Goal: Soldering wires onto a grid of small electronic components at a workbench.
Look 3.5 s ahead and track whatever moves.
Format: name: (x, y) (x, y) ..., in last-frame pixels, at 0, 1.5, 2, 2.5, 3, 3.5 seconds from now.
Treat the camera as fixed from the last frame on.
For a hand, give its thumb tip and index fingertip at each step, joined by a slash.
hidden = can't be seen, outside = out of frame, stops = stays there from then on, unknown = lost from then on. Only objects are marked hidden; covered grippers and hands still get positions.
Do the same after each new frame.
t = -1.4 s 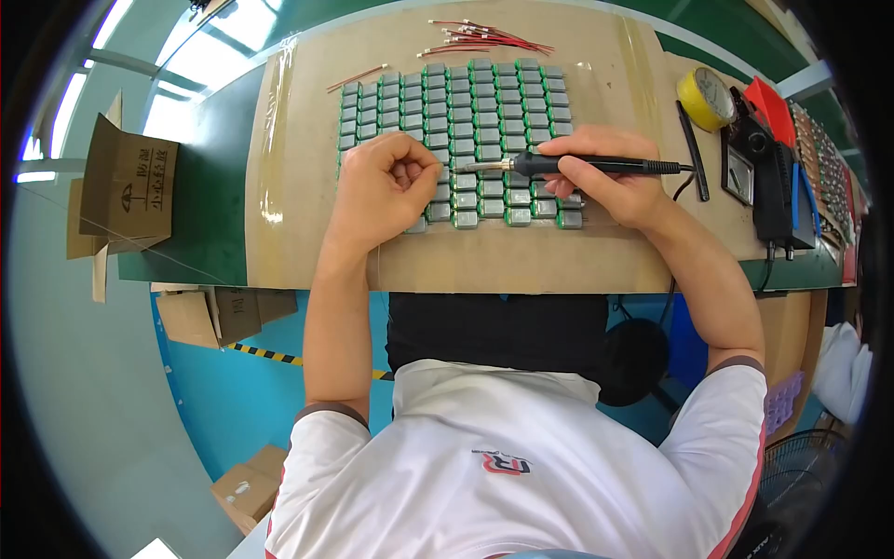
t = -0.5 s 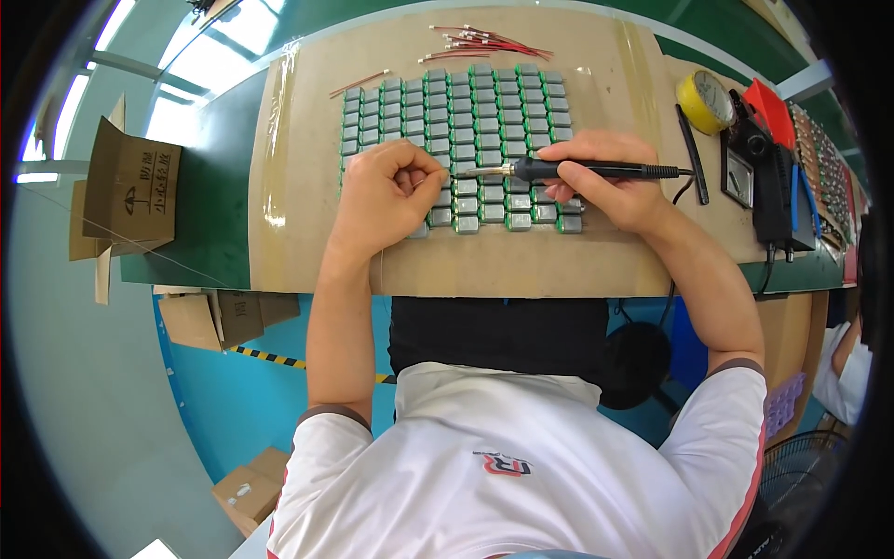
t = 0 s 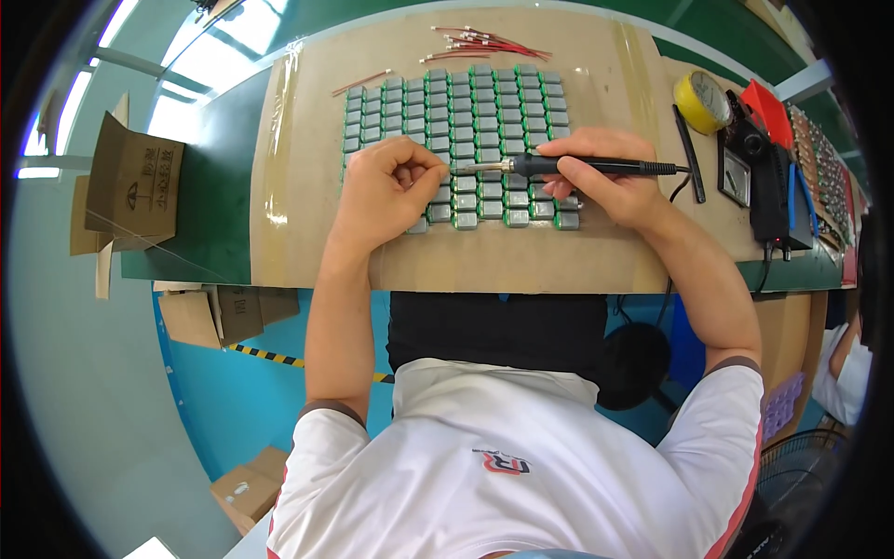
black soldering iron: (559, 165) (558, 178) (557, 177) (557, 179) (561, 176) (558, 186)
thin solder wire: (451, 169) (446, 178) (446, 178) (449, 180) (440, 171) (444, 189)
left hand: (434, 172)/(434, 172) (431, 182)/(428, 182) (430, 181)/(427, 182) (432, 184)/(430, 182) (424, 175)/(418, 172) (430, 193)/(424, 194)
right hand: (562, 166)/(544, 154) (562, 177)/(543, 163) (561, 179)/(542, 164) (560, 180)/(541, 166) (567, 178)/(549, 162) (562, 188)/(545, 175)

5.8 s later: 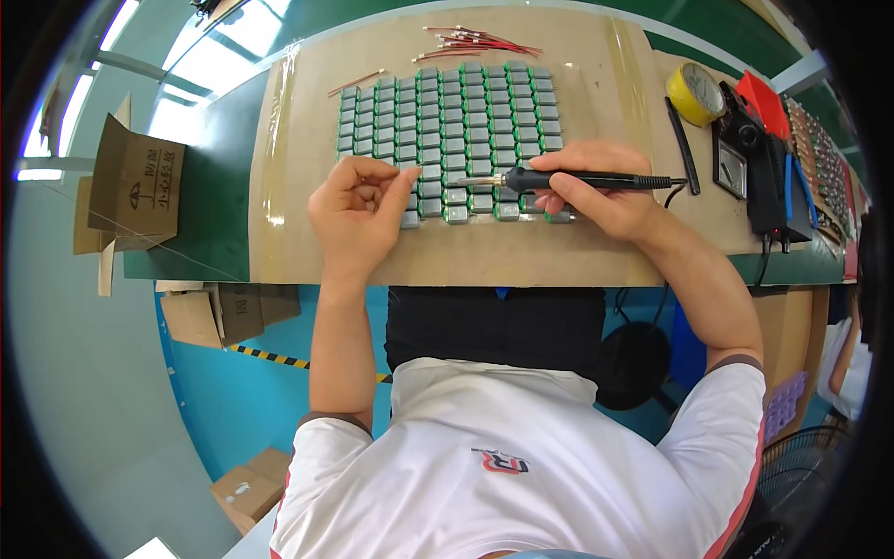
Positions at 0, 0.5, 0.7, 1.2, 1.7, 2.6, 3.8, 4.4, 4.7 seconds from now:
thin solder wire: (426, 168) (437, 190) (436, 189) (438, 192) (440, 190) (435, 200) (441, 201) (444, 200) (440, 191)
left hand: (406, 173)/(394, 169) (417, 195)/(418, 196) (417, 196)/(418, 196) (421, 197)/(420, 196) (422, 195)/(422, 195) (418, 204)/(413, 203) (424, 206)/(422, 207) (427, 205)/(426, 205) (426, 198)/(424, 196)

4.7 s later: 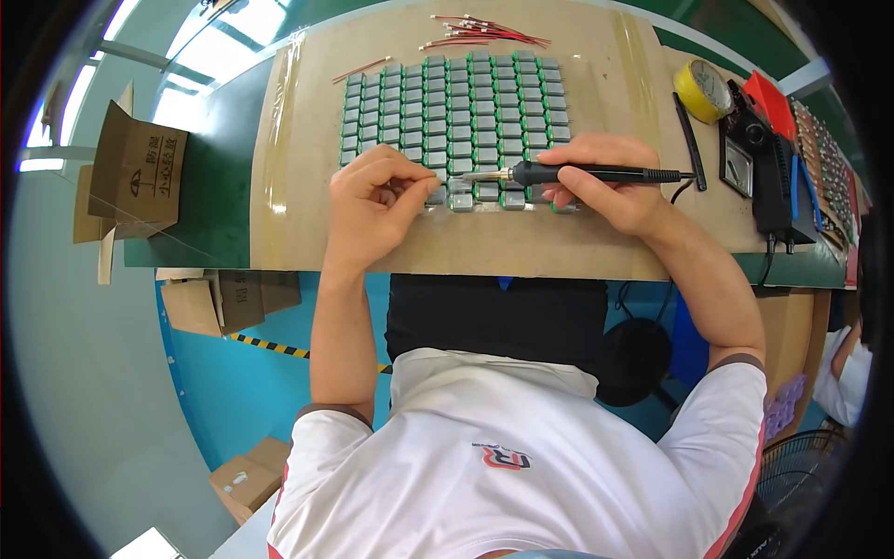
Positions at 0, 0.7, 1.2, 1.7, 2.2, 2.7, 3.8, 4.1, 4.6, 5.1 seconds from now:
black soldering iron: (559, 173) (556, 184) (555, 186) (554, 185) (554, 186) (556, 189) (554, 195) (554, 196) (557, 188) (558, 170)
thin solder wire: (444, 179) (435, 207) (442, 204) (443, 203) (446, 201) (442, 207) (446, 209) (448, 210) (442, 203) (443, 181)
left hand: (430, 186)/(428, 184) (424, 209)/(415, 214) (426, 207)/(423, 208) (428, 204)/(425, 207) (430, 204)/(428, 207) (432, 211)/(424, 215) (436, 212)/(430, 218) (437, 212)/(431, 217) (432, 208)/(425, 212) (434, 192)/(429, 194)
right hand: (564, 175)/(544, 161) (563, 185)/(542, 172) (562, 189)/(541, 177) (561, 188)/(540, 176) (562, 190)/(539, 177) (569, 188)/(545, 178) (561, 197)/(543, 186) (561, 197)/(542, 187) (564, 189)/(543, 177) (563, 170)/(544, 157)

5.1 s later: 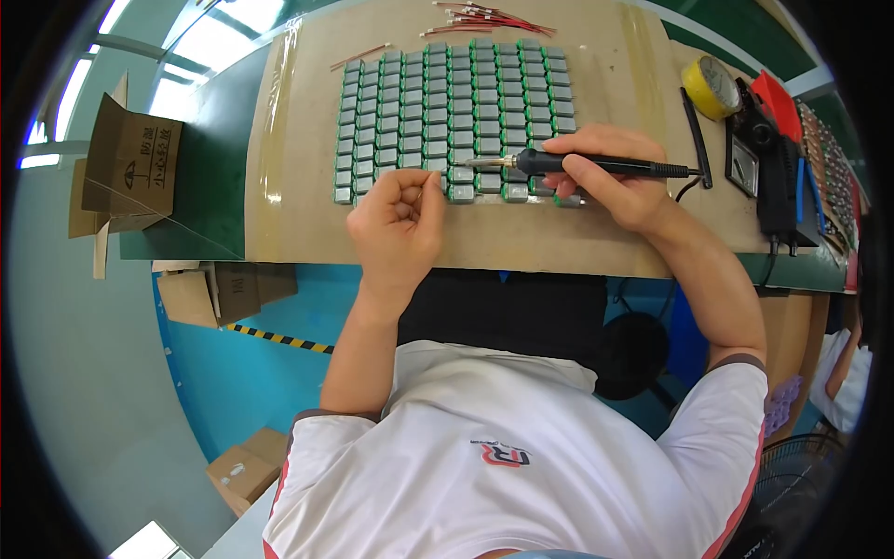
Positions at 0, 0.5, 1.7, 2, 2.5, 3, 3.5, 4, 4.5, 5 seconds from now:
black soldering iron: (563, 162) (559, 164) (558, 164) (565, 152) (588, 70) (568, 74) (710, 157) (814, 273) (825, 269) (442, 73)
thin solder wire: (443, 170) (444, 172) (443, 170) (447, 181) hidden hidden hidden hidden (381, 293) (297, 308)
corrugated cardboard sheet: hidden hidden hidden hidden (778, 198) (778, 198) (778, 198) (765, 187) (745, 170) (356, 143)
thin glossy tan sheet: hidden hidden hidden hidden (819, 205) (819, 205) (819, 205) (803, 187) (803, 136) (285, 64)
left hand: (433, 182)/(427, 183) (435, 181)/(431, 178) (436, 181)/(431, 177) (449, 186)/(444, 179) (574, 209)/(571, 171) (570, 199)/(565, 166) (561, 204)/(557, 161) (544, 241)/(578, 222) (632, 292)/(635, 236) (354, 195)/(376, 168)
right hand: (568, 162)/(548, 148) (563, 164)/(545, 152) (563, 165)/(544, 152) (572, 154)/(552, 135) (592, 99)/(571, 75) (572, 105)/(552, 80) (670, 190)/(695, 164) (796, 284)/(812, 259) (811, 263)/(817, 233) (459, 104)/(404, 89)

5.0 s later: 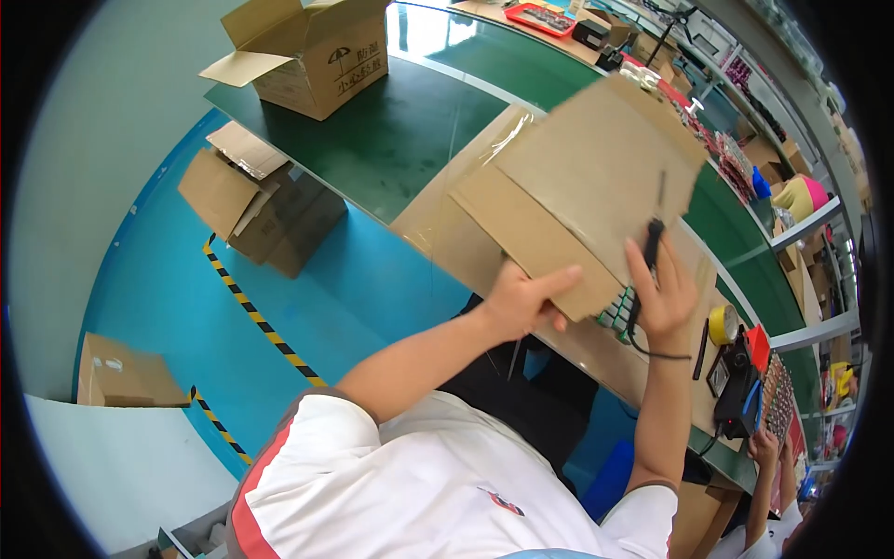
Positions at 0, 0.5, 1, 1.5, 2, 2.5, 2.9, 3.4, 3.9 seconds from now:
black soldering iron: (651, 249) (641, 227) (635, 280) (675, 295) (688, 287) (685, 299) (675, 296) (609, 324) (692, 282)
thin solder wire: (405, 299) (328, 256) hidden hidden hidden hidden hidden (584, 342) (630, 255)
corrugated cardboard sheet: (538, 231) (424, 123) stops
thin glossy tan sheet: (601, 170) (554, 180) (447, 222) (244, 240) (280, 218) (274, 216) (288, 216) stops
left hand: (575, 269)/(582, 263) (457, 221)/(479, 255) (438, 299)/(436, 295) (253, 281)/(258, 283) (286, 251)/(287, 256) (264, 227)/(270, 228) (320, 247)/(324, 257) (577, 344)/(579, 350) (622, 248)/(619, 247)
right hand: (641, 266)/(634, 242) (627, 247)/(620, 221) (610, 289)/(625, 259) (659, 301)/(660, 286) (678, 291)/(677, 271) (674, 300)/(667, 280) (664, 307)/(660, 289) (583, 356)/(597, 333) (674, 296)/(676, 282)

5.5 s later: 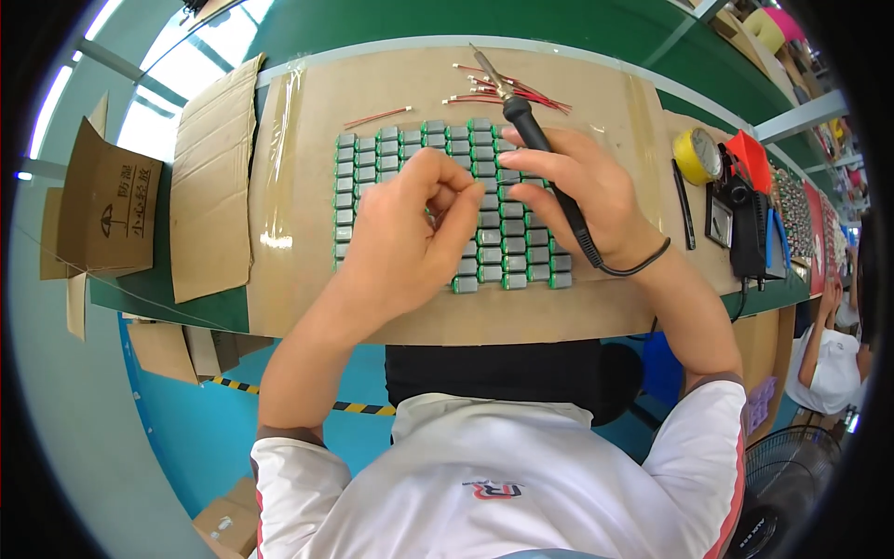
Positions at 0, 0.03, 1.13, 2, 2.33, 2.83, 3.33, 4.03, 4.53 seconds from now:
black soldering iron: (535, 140) (535, 139) (569, 116) (563, 122) stops
thin solder wire: (489, 183) (493, 181) (451, 115) (450, 123) stops
left hand: (472, 198)/(462, 196) (477, 193)/(465, 191) (435, 126)/(425, 130) stops
right hand: (519, 187)/(515, 157) (521, 184)/(518, 156) (574, 115)/(556, 103) (566, 118)/(549, 108) (567, 117)/(547, 108) (565, 117)/(547, 108) (564, 116)/(548, 108) (574, 120)/(556, 109) (572, 120)/(550, 107)

